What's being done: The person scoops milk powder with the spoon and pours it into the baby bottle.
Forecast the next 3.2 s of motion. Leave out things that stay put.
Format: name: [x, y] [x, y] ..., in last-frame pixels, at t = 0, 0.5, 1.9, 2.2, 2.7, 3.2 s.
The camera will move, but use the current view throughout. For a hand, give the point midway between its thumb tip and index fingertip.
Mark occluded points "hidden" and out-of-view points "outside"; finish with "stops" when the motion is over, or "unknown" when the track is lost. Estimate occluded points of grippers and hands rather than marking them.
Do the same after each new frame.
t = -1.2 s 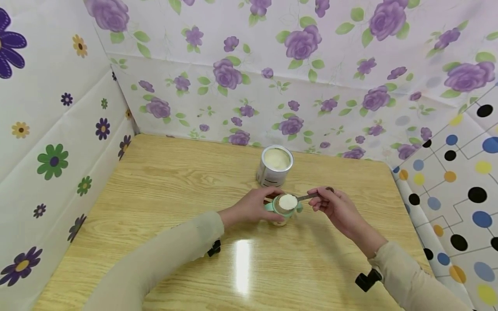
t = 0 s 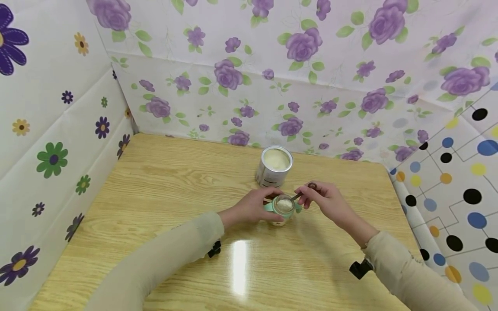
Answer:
dark brown spoon: [296, 197] [295, 200] [295, 201] [296, 201] [315, 179] [303, 154]
right hand: [295, 190] [296, 194] [295, 197] [297, 196] [319, 171] [307, 147]

